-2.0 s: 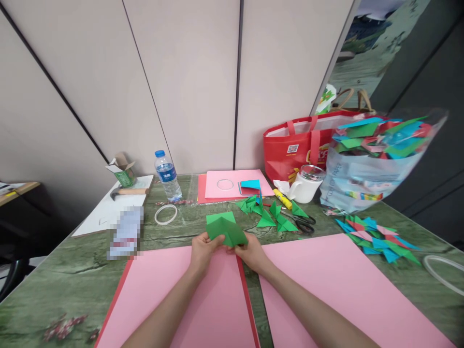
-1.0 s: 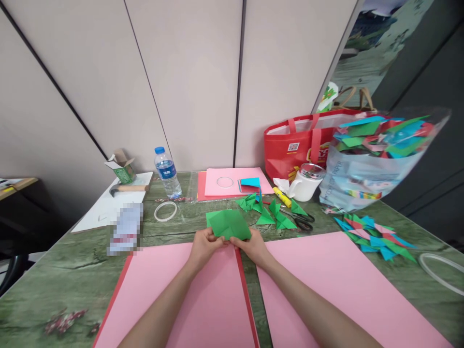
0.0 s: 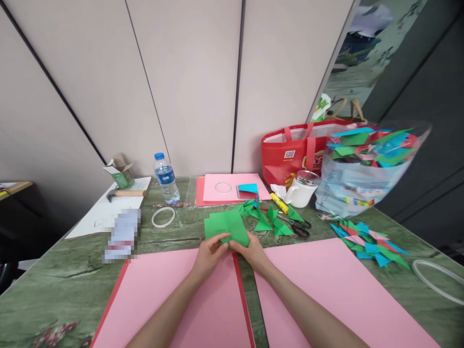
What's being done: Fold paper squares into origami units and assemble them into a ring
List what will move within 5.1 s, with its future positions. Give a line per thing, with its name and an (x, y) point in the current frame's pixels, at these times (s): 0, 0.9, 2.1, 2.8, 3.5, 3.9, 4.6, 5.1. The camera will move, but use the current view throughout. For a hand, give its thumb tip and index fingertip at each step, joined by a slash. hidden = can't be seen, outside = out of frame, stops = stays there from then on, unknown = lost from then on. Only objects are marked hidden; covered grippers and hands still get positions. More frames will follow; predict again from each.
green folded origami paper: (227, 229) (226, 233) (230, 229) (227, 227) (209, 223) (209, 222) (205, 220) (204, 219)
left hand: (228, 243)/(231, 236) (216, 239)/(221, 232) (230, 246)/(227, 232) (228, 245)/(227, 238) (215, 233)/(212, 227) (214, 233)/(211, 227) (209, 230)/(206, 225) (205, 229)/(202, 222)
right hand: (230, 242)/(231, 234) (225, 255)/(226, 243) (231, 241)/(240, 238) (231, 243)/(239, 233) (236, 248)/(234, 251) (232, 252)/(230, 250) (229, 248)/(228, 246) (227, 255)/(222, 247)

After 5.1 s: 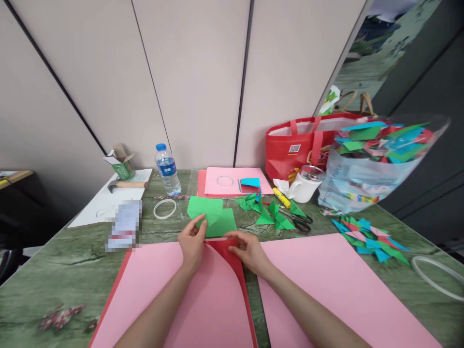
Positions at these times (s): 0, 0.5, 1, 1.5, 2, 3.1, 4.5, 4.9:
green folded origami paper: (205, 212) (203, 211) (200, 210) (202, 210) (223, 216) (230, 220) (232, 228) (233, 227)
right hand: (228, 247)/(223, 240) (231, 244)/(223, 244) (228, 248)/(220, 247) (228, 242)/(225, 245) (238, 229)/(243, 221) (237, 232)/(244, 214) (236, 233)/(235, 224) (234, 235)/(236, 222)

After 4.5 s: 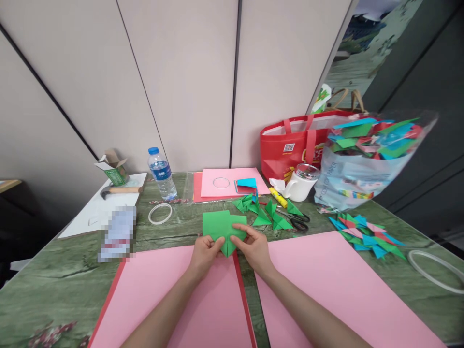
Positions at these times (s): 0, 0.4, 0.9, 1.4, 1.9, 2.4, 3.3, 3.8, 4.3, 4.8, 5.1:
green folded origami paper: (229, 232) (230, 230) (227, 227) (227, 226) (220, 225) (225, 226) (223, 229) (223, 228) (220, 231) (225, 233) (225, 234)
left hand: (228, 238)/(223, 251) (227, 238)/(224, 249) (223, 236)/(221, 249) (223, 238)/(223, 255) (218, 234)/(214, 248) (223, 236)/(218, 250) (222, 235)/(224, 246) (225, 239)/(223, 242) (221, 237)/(218, 243) (210, 226)/(203, 216) (214, 231)/(217, 226)
right hand: (233, 237)/(232, 227) (231, 239)/(233, 225) (225, 246)/(236, 221) (221, 247)/(227, 244) (220, 253)/(226, 236) (224, 251)/(229, 235) (227, 243)/(229, 239) (226, 244)/(228, 240) (232, 236)/(232, 235) (229, 243)/(228, 239) (231, 244)/(224, 238)

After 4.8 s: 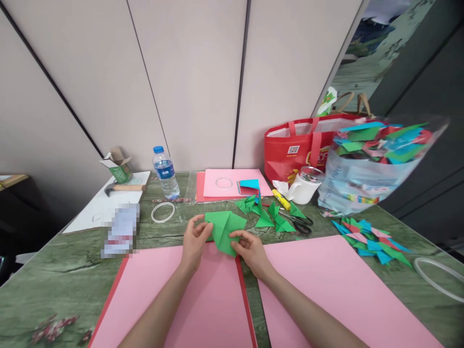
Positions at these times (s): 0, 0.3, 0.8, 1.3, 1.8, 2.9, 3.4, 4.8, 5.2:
left hand: (213, 226)/(206, 216) (217, 231)/(219, 226) (218, 233)/(221, 223) (221, 235)/(222, 223) (225, 238)/(227, 223) (227, 238)/(228, 224) (231, 243)/(229, 225) (229, 244)/(229, 229) (225, 243)/(226, 227)
right hand: (231, 243)/(230, 239) (234, 244)/(227, 238) (230, 252)/(225, 245) (227, 254)/(229, 252) (232, 239)/(236, 242) (233, 239)/(234, 239) (235, 238)/(234, 235) (231, 243)/(233, 238) (236, 238)/(236, 234)

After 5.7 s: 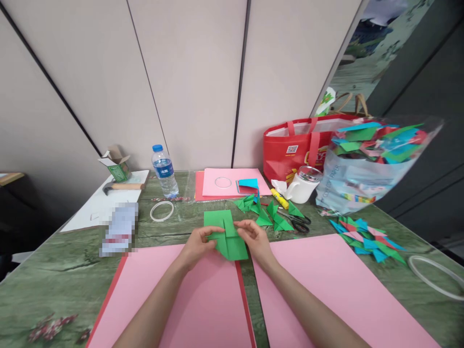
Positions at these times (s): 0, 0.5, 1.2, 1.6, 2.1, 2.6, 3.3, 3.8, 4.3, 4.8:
green folded origami paper: (231, 240) (223, 237) (224, 234) (232, 246) (233, 246) (234, 245) (235, 244) (235, 244) (235, 244) (235, 248)
left hand: (220, 242)/(225, 231) (220, 234)/(223, 229) (222, 236)/(221, 230) (231, 245)/(223, 239) (231, 244)/(221, 238) (230, 245)/(220, 241) (233, 246)/(223, 253) stops
right hand: (240, 230)/(239, 229) (237, 235)/(229, 233) (242, 240)/(234, 238) (235, 235)/(232, 232) (236, 233)/(233, 230) (233, 237)/(234, 233) (234, 236)/(235, 231) (234, 237)/(235, 231) (234, 237)/(233, 231) (232, 241)/(231, 238)

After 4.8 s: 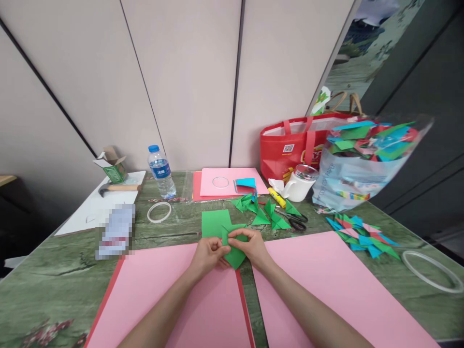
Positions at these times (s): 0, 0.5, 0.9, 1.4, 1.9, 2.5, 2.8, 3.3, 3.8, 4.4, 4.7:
green folded origami paper: (233, 246) (234, 247) (234, 248) (234, 252) (233, 248) (221, 230) (221, 233) (221, 233) (223, 234) (226, 228) (227, 228)
left hand: (235, 245)/(224, 253) (234, 245)/(223, 255) (229, 239)/(222, 256) (224, 235)/(216, 253) (226, 237)/(227, 230) (215, 230)/(215, 217) (219, 232)/(218, 221) (218, 234)/(218, 219) (223, 239)/(221, 220) (226, 240)/(224, 222) (227, 240)/(225, 223)
right hand: (230, 239)/(229, 237) (229, 241)/(229, 239) (228, 243)/(229, 239) (226, 250)/(228, 244) (228, 245)/(233, 241) (236, 240)/(227, 233) (228, 251)/(227, 241) (229, 249)/(233, 241) (230, 256)/(228, 244) (230, 237)/(238, 234) (230, 236)/(237, 236)

